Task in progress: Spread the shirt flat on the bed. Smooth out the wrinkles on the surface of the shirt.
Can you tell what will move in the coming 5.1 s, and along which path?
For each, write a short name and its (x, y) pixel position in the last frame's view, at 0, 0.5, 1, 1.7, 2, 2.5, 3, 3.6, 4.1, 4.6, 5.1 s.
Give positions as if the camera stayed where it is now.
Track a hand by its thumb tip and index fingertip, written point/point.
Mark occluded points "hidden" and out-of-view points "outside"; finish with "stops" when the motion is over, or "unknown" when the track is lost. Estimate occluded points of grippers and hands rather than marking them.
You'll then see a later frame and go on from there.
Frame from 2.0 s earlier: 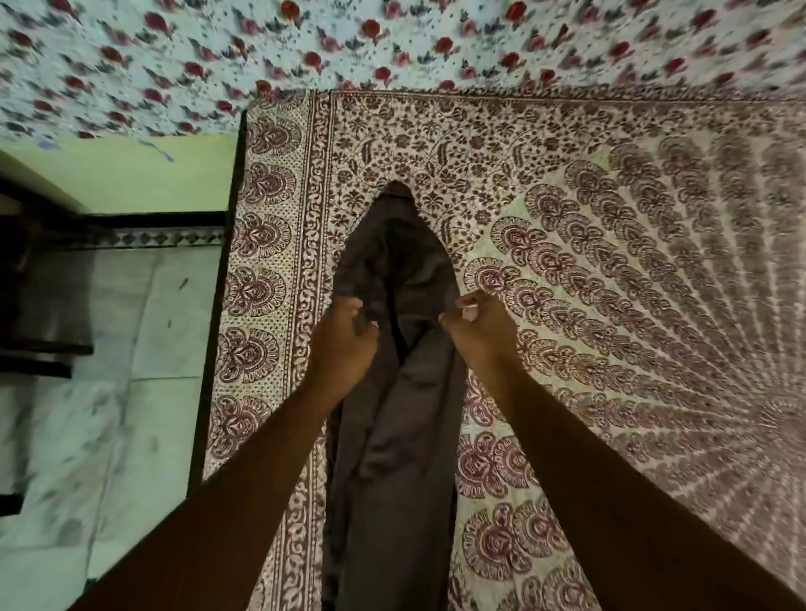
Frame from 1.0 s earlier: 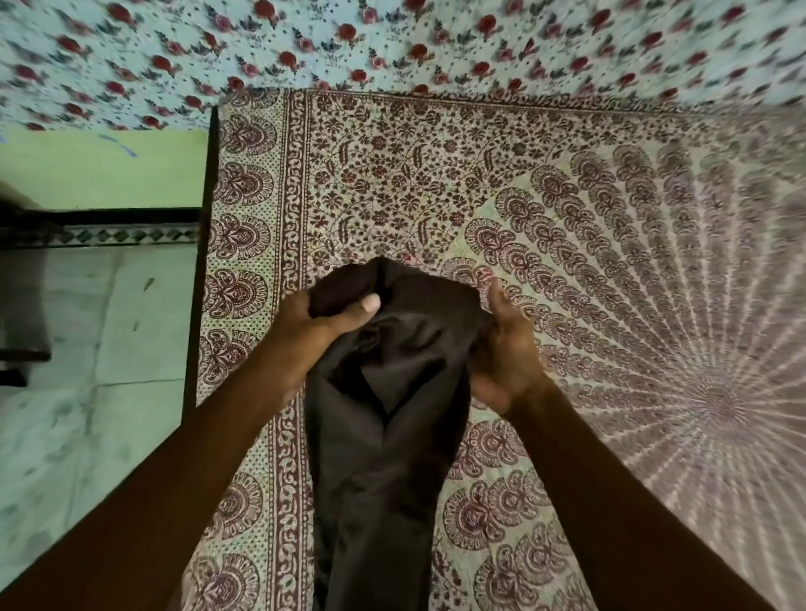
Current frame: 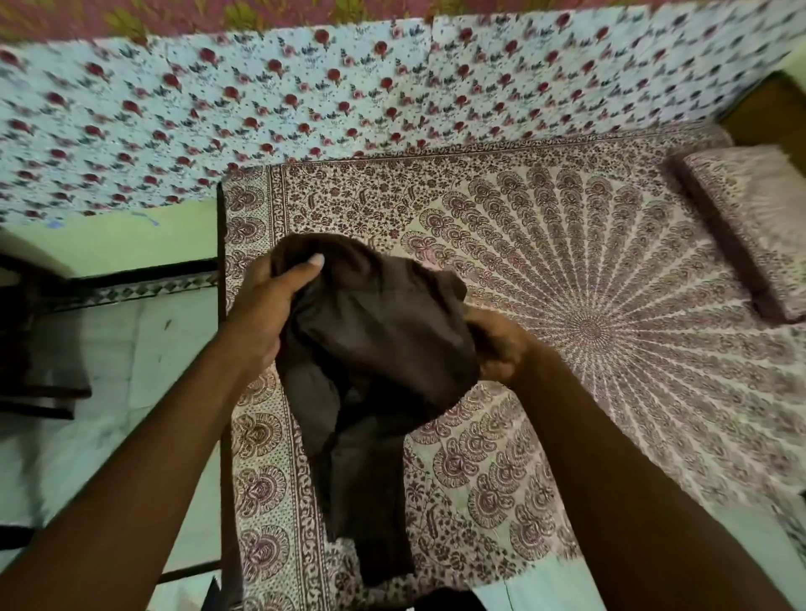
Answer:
dark brown long-sleeved shirt: (370, 365) (507, 360) (772, 322) outside outside outside outside (722, 342) (601, 335) (553, 318) (541, 329)
left hand: (322, 261)/(334, 253) (413, 189)/(425, 197) (582, 20)/(551, 40) outside/(551, 31) outside/(750, 105) outside outside (596, 248)/(612, 235) (547, 259)/(527, 233) (485, 253)/(482, 214) (532, 294)/(495, 259)
right hand: (440, 318)/(422, 320) (606, 304)/(624, 277) outside outside outside outside outside outside (669, 247)/(661, 229) (602, 226)/(593, 210) (560, 263)/(553, 245)

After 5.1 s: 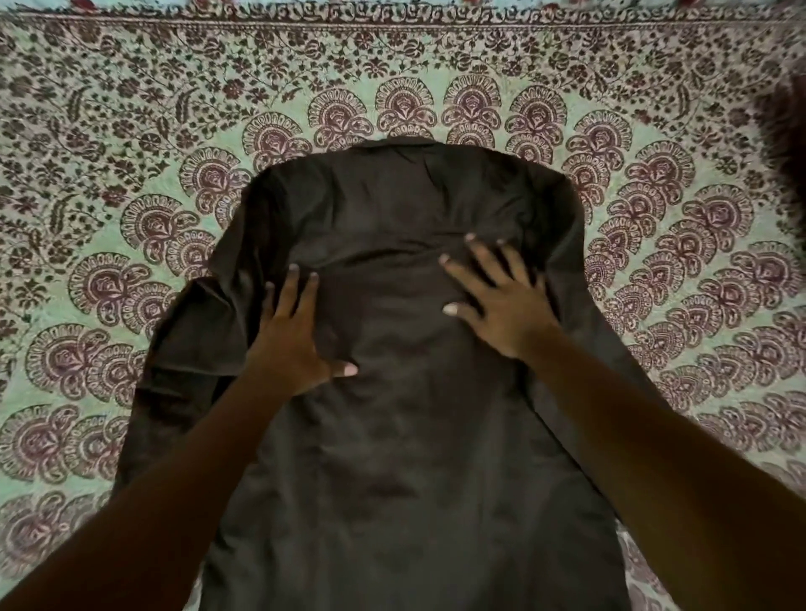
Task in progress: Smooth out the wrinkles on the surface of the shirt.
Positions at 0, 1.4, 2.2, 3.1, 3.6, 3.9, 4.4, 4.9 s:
dark brown long-sleeved shirt: (409, 416) (409, 416) (395, 416) (396, 445) stops
left hand: (361, 374)/(313, 279) (368, 593)/(303, 512) outside/(291, 563) outside outside outside outside outside/(354, 593)
right hand: (450, 308)/(450, 262) (448, 532)/(479, 467) (627, 580)/(643, 590) outside outside outside outside outside/(440, 580)

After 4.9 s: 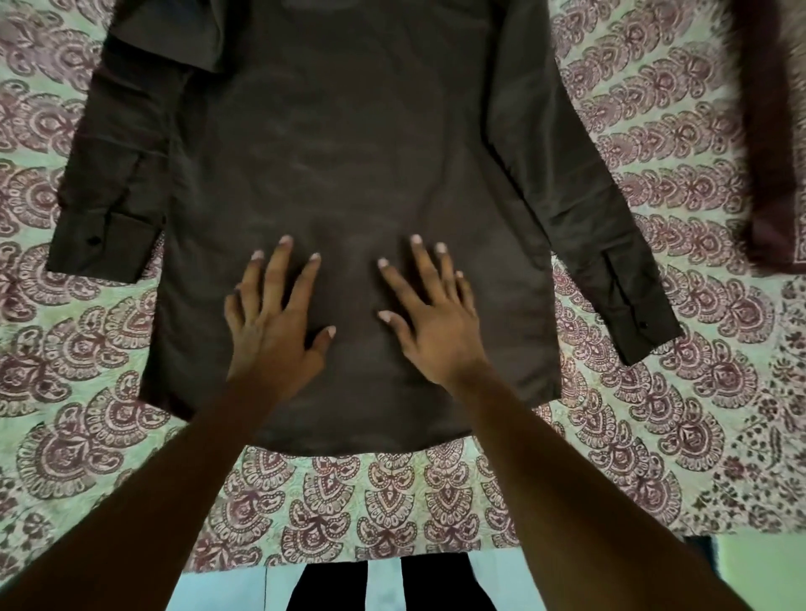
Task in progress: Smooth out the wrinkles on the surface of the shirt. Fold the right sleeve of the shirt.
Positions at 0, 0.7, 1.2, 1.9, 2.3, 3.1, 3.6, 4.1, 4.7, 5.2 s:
dark brown long-sleeved shirt: (353, 170) (353, 170) (353, 170) (353, 170) (353, 170) (353, 170) (353, 170) (353, 170) (362, 189) (431, 163)
left hand: (334, 331)/(313, 255) (371, 162)/(354, 119) (365, 168)/(348, 124) (364, 169)/(350, 121) (361, 186)/(343, 138) (320, 418)/(264, 350) (300, 442)/(213, 399) (398, 421)/(359, 328) (543, 315)/(539, 269) (611, 179)/(591, 145)
right hand: (388, 311)/(392, 262) (479, 175)/(514, 146) (459, 60)/(484, 27) (409, 89)/(422, 41) (414, 169)/(431, 120) (453, 351)/(498, 307) (451, 408)/(476, 359) (478, 403)/(491, 350) (611, 274)/(651, 259) (729, 205)/(747, 211)

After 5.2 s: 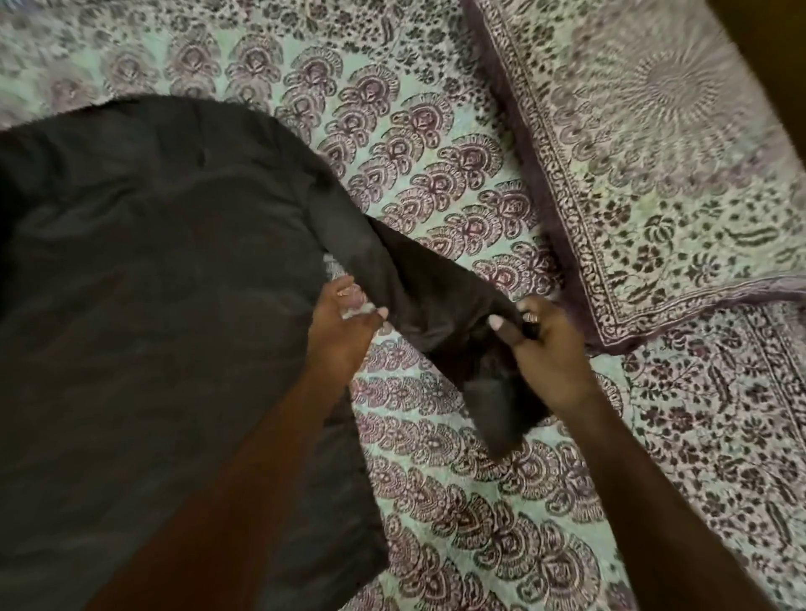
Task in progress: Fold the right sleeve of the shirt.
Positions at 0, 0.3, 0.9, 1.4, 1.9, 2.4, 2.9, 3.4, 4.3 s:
dark brown long-sleeved shirt: (164, 372) (175, 342) (251, 256) (136, 393) stops
left hand: (382, 314)/(357, 282) (387, 254)/(359, 212) (400, 210)/(375, 171) (405, 208)/(383, 170) (299, 190)/(290, 158) (295, 209)/(273, 171) (405, 216)/(399, 175) (404, 211)/(400, 178) (256, 359)/(218, 314)
right hand: (491, 322)/(506, 327) (569, 193)/(586, 185) (603, 110)/(638, 88) (461, 197)/(451, 153) (388, 178)/(398, 141) (326, 197)/(328, 158) (488, 192)/(489, 149) (520, 157)/(554, 106) (331, 400)/(307, 354)

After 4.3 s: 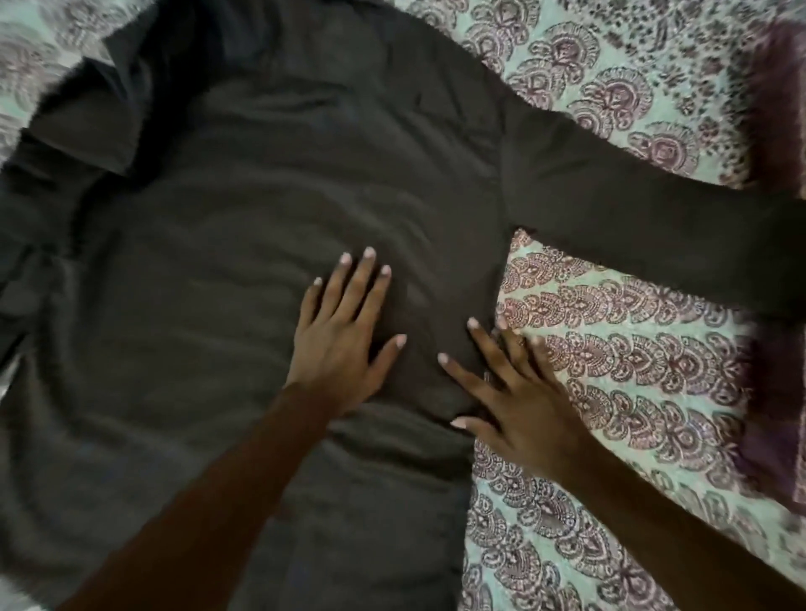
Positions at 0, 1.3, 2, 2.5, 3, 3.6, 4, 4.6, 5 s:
left hand: (398, 337)/(378, 272) (225, 537)/(229, 458) (57, 537)/(49, 468) (65, 567)/(36, 487) (116, 596)/(60, 477) (61, 573)/(52, 500) outside outside/(28, 406) outside
right hand: (457, 416)/(449, 355) (352, 566)/(390, 512) (123, 597)/(118, 533) (294, 574)/(338, 520) (321, 599)/(387, 561) (137, 581)/(163, 494) (113, 469)/(152, 396) (96, 389)/(97, 333) (81, 328)/(109, 259)

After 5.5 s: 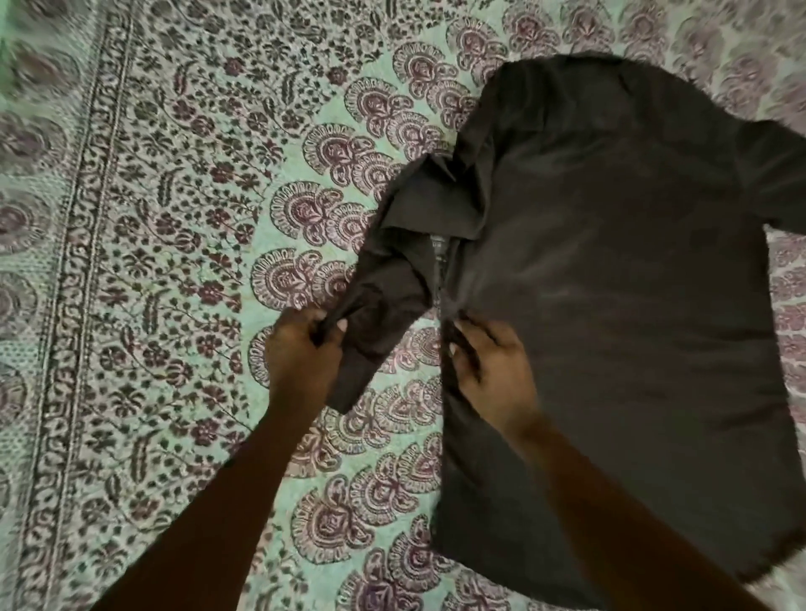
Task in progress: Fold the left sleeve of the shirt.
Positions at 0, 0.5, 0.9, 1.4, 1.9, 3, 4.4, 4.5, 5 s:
dark brown long-sleeved shirt: (611, 315) (583, 296) (536, 276) (564, 279) (587, 294) stops
left hand: (338, 321)/(324, 319) (127, 220)/(137, 232) (55, 217)/(60, 223) (125, 223)/(121, 193) (170, 243)/(139, 201) (447, 147)/(457, 131) (549, 218)/(545, 169) (533, 228)/(522, 178) (537, 318)/(510, 259)
right hand: (460, 343)/(459, 320) (331, 176)/(386, 188) (270, 230)/(299, 220) (327, 187)/(370, 158) (220, 198)/(229, 157) (511, 201)/(539, 175) (641, 191)/(662, 162) (668, 200)/(694, 177) (701, 282)/(729, 252)

